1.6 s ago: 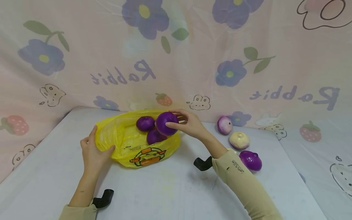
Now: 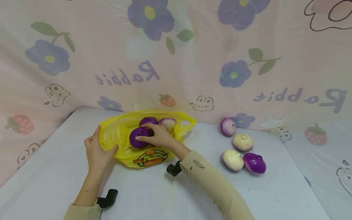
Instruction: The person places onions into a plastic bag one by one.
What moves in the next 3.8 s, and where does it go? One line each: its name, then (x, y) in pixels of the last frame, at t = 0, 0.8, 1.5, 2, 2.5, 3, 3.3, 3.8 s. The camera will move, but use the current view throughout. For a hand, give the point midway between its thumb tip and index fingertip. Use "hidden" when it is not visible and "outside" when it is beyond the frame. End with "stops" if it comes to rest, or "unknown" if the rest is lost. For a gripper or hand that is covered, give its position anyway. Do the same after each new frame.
right hand: (140, 132) (144, 135) (171, 126) (185, 128) (202, 131) (213, 135) (219, 140) (226, 148)

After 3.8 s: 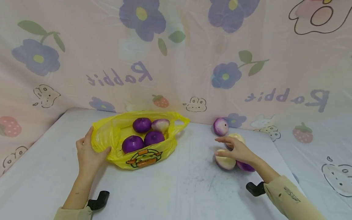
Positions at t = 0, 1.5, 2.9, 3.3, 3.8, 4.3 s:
white onion: (225, 159) (217, 155) (194, 136) (184, 133) (173, 128) (162, 125)
right hand: (218, 147) (216, 154) (193, 135) (183, 132) (172, 127) (162, 124)

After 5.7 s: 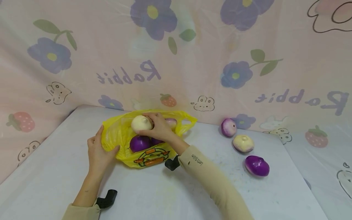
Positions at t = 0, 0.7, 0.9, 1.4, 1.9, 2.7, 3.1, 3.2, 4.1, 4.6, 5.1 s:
white onion: (142, 125) (132, 130) stops
right hand: (140, 124) (136, 128) (139, 127) (149, 124) (160, 122) (179, 119) (188, 119) (190, 118) (213, 117) (219, 120) (224, 121)

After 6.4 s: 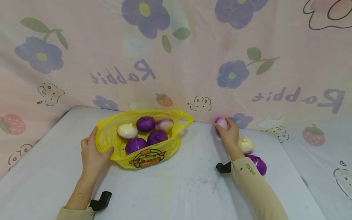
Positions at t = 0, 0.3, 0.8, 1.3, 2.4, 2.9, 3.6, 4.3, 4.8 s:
pale purple onion: (222, 125) (221, 124) (215, 118) (208, 113) (176, 110) (156, 116) (144, 126) (140, 134) (141, 135)
right hand: (224, 121) (222, 120) (218, 114) (212, 108) (178, 106) (157, 112) (141, 124) (140, 132) (145, 131)

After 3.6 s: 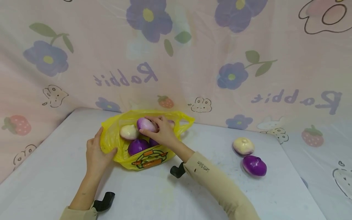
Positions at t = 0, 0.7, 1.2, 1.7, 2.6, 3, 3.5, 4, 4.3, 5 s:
pale purple onion: (146, 126) (142, 135) stops
right hand: (144, 125) (142, 133) (147, 131) (164, 123) (191, 118) (204, 120) (221, 124) (236, 129) (242, 133) (244, 141)

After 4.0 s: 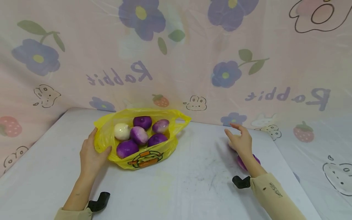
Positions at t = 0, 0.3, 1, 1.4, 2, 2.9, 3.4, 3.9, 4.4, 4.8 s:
cream onion with purple base: (238, 143) (238, 143) (236, 143) (234, 143) (227, 133) (206, 123) (196, 119) (182, 117) (166, 120) (157, 123)
right hand: (230, 127) (237, 131) (238, 138) (236, 138) (229, 130) (208, 119) (198, 116) (183, 114) (167, 118) (157, 121)

